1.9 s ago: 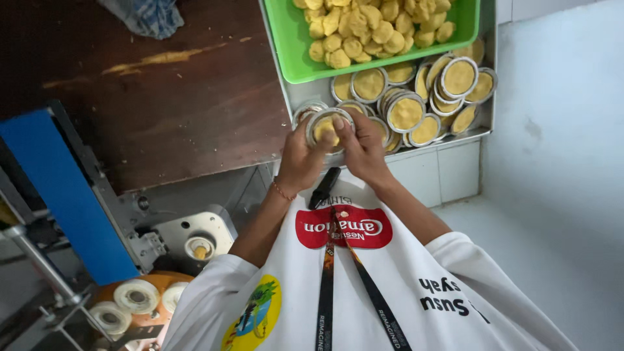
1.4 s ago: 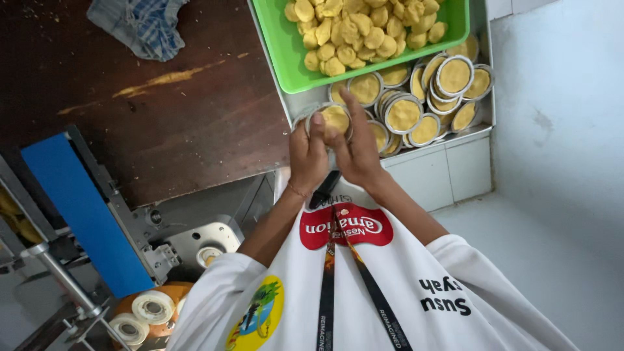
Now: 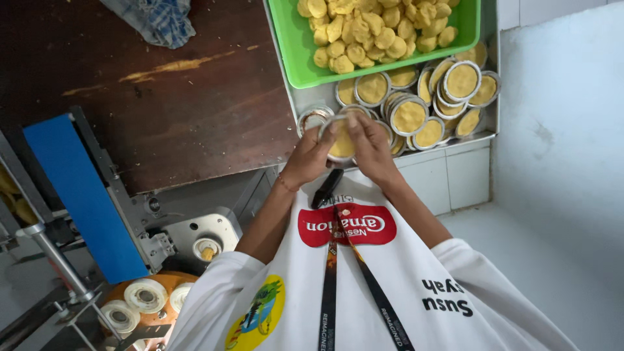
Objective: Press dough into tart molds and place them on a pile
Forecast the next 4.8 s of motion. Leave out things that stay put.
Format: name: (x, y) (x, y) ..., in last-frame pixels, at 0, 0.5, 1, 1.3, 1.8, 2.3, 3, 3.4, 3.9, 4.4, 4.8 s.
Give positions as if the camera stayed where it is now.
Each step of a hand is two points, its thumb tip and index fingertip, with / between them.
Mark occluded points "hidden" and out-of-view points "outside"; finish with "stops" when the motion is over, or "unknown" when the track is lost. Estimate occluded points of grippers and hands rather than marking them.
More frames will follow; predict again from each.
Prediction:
metal tart mold with dough: (341, 138) (354, 147) (362, 154) (358, 156) (359, 157) (356, 156) (377, 141) stops
metal tart mold: hidden hidden hidden hidden hidden hidden (286, 115) (272, 118) (288, 104) (307, 107) (300, 121)
yellow dough piece: hidden hidden hidden hidden hidden hidden hidden hidden (350, 46) (304, 106) (301, 121)
left hand: (337, 120)/(346, 143) (364, 153)/(358, 140) (364, 160)/(358, 145) (356, 161)/(354, 145) (365, 158)/(352, 147) (370, 167)/(351, 150) (263, 112)/(288, 124) (256, 115)/(269, 138) (267, 100)/(278, 123) (299, 99)/(307, 114) (287, 111)/(303, 117)
right hand: (354, 116)/(336, 115) (371, 136)/(367, 126) (373, 147)/(383, 142) (374, 149)/(381, 143) (374, 145)/(381, 139) (369, 142)/(375, 135) (383, 82)/(392, 74) (333, 65)/(331, 66) (344, 51)/(348, 40) (312, 102)/(314, 79) (305, 112)/(298, 90)

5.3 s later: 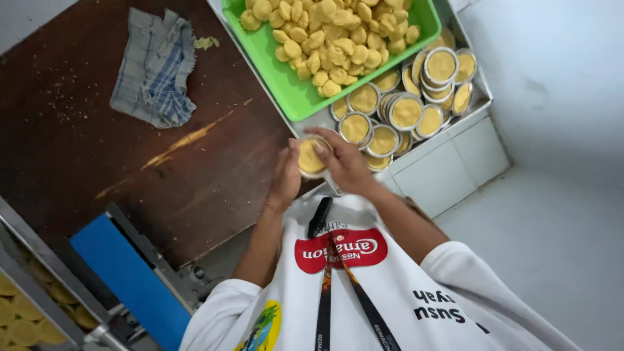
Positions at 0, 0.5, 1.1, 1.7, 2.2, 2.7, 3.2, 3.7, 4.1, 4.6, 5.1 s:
metal tart mold: (313, 156) (322, 150) (331, 149) (328, 156) (328, 155) (358, 124) stops
metal tart mold: hidden hidden hidden hidden hidden (323, 148) (320, 150) (320, 150) (311, 155) (313, 160) (303, 148)
yellow dough piece: (312, 156) (323, 150) (330, 149) (328, 157) (328, 156) (358, 124) stops
yellow dough piece: hidden hidden hidden hidden hidden hidden hidden (332, 128) (311, 160) (311, 159) (303, 147)
left hand: (292, 142)/(314, 151) (313, 136)/(329, 145) (321, 132)/(334, 151) (319, 137)/(333, 154) (326, 145)/(330, 157) (336, 148)/(317, 133) (277, 156)/(272, 155) (288, 149)/(283, 152) (293, 144)/(302, 163) (306, 155)/(316, 166) (295, 132)/(307, 154)
right hand: (316, 145)/(308, 129) (344, 135)/(330, 121) (335, 144)/(334, 126) (329, 145)/(324, 129) (339, 136)/(322, 134) (395, 116)/(403, 116) (320, 65)/(303, 59) (342, 134)/(345, 129) (309, 165)/(309, 152) (320, 145)/(309, 137) (311, 138)/(303, 120)

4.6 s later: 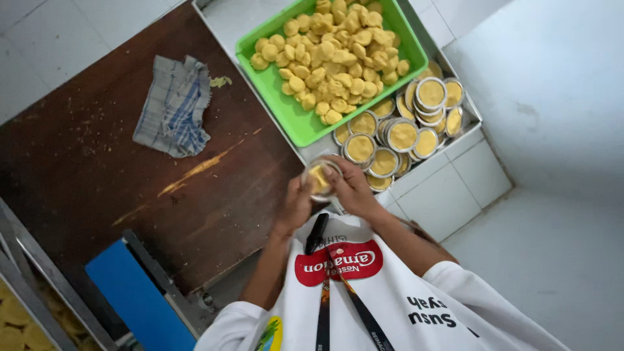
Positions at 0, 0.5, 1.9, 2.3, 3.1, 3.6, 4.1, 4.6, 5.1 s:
metal tart mold: (321, 179) (314, 169) (314, 177) (330, 167) (400, 132) (407, 131) stops
metal tart mold: hidden hidden hidden hidden (334, 168) (333, 167) (333, 167) (316, 172) (322, 167)
yellow dough piece: (320, 178) (316, 167) hidden (331, 167) (402, 132) (407, 131) stops
yellow dough piece: hidden hidden hidden hidden hidden hidden (328, 168) (313, 170) (320, 167)
left hand: (314, 175)/(324, 185) (304, 155)/(315, 175) (298, 161)/(312, 163) (326, 155)/(331, 170) (338, 159)/(327, 155) (302, 181)/(296, 177) (298, 167)/(294, 169) (305, 163)/(317, 181) (314, 156)/(323, 174)
right hand: (327, 165)/(316, 158) (319, 159)/(311, 143) (306, 164)/(304, 162) (330, 159)/(329, 140) (398, 134)/(404, 121) (314, 97)/(309, 89) (336, 175)/(334, 169) (321, 162)/(313, 153) (321, 152)/(313, 147)

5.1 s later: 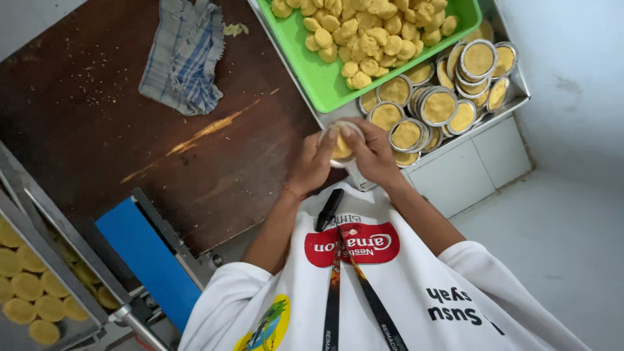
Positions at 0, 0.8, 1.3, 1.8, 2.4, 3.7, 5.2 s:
metal tart mold with dough: (406, 135) (406, 135) (406, 135) (406, 135) (406, 135) (396, 140) (408, 90)
metal tart mold: (341, 142) (341, 134) (339, 147) (342, 152) (437, 43) stops
metal tart mold: hidden hidden hidden hidden (356, 134) (356, 134) (345, 147)
yellow dough piece: (340, 144) (342, 132) (340, 147) (344, 152) (437, 43) stops
left hand: (333, 130)/(342, 150) (331, 125)/(346, 139) (328, 133)/(342, 149) (333, 136)/(346, 151) (411, 145)/(396, 117) (392, 125)/(389, 138) (339, 136)/(341, 151)
right hand: (343, 126)/(333, 120) (344, 132)/(349, 105) (347, 131)/(332, 125) (357, 137)/(345, 127) (435, 141)/(451, 127) (420, 118)/(405, 119) (349, 142)/(343, 138)

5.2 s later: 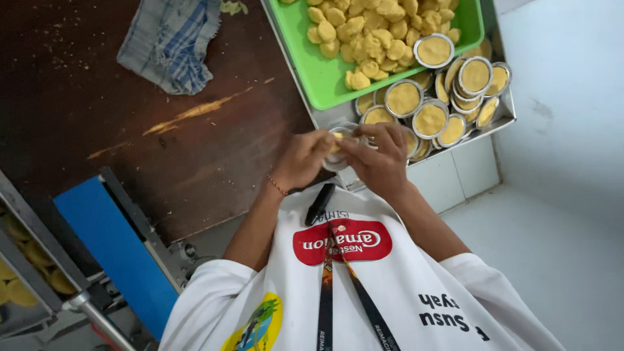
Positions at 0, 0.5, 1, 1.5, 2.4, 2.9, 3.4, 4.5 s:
metal tart mold: (434, 51) (434, 51) (442, 55) (451, 106) stops
metal tart mold: (337, 149) (341, 140) (323, 131) (345, 130) (338, 152) (341, 151) (334, 145) (399, 103)
yellow dough piece: (434, 51) (434, 51) (440, 55) (451, 106) stops
yellow dough piece: (336, 139) (342, 139) (323, 129) (345, 128) (339, 151) (342, 150) (334, 144) (396, 101)
left hand: (332, 137)/(332, 152) (346, 130)/(343, 145) (323, 126)/(327, 123) (336, 122)/(349, 138) (330, 133)/(340, 154) (329, 128)/(341, 151) (352, 157)/(340, 141) (329, 124)/(326, 119)
right hand: (342, 145)/(337, 140) (368, 114)/(368, 106) (449, 55)/(464, 42) (343, 131)/(358, 101) (354, 133)/(331, 125) (340, 149)/(340, 127) (347, 132)/(347, 135) (389, 103)/(393, 92)

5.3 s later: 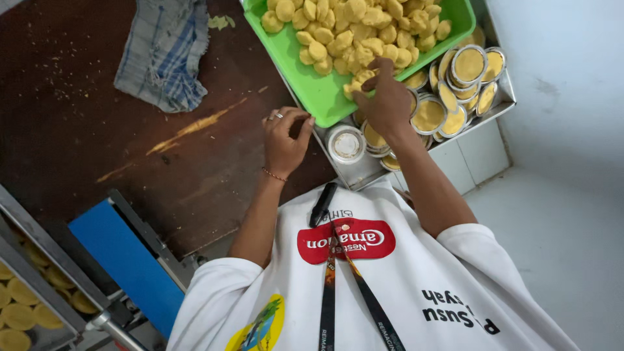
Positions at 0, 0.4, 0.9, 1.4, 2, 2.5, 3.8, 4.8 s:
metal tart mold: (346, 144) (346, 144) (346, 144) (340, 152) (343, 148) (340, 148) (330, 170) hidden
yellow dough piece: (363, 80) (357, 84) (360, 108) (344, 153) (345, 147) (341, 148) (330, 169) hidden
left hand: (313, 118)/(311, 121) (322, 111)/(321, 114) (312, 107)/(311, 110) (335, 138)/(340, 159) (335, 139)/(344, 155) (335, 138)/(345, 152) (342, 179)/(333, 164) outside
right hand: (353, 93)/(372, 69) (344, 95)/(368, 69) (367, 118)/(368, 104) (345, 151)/(363, 120) (349, 151)/(353, 128) (346, 150)/(349, 126) (349, 171)/(356, 168) (370, 107)/(362, 110)

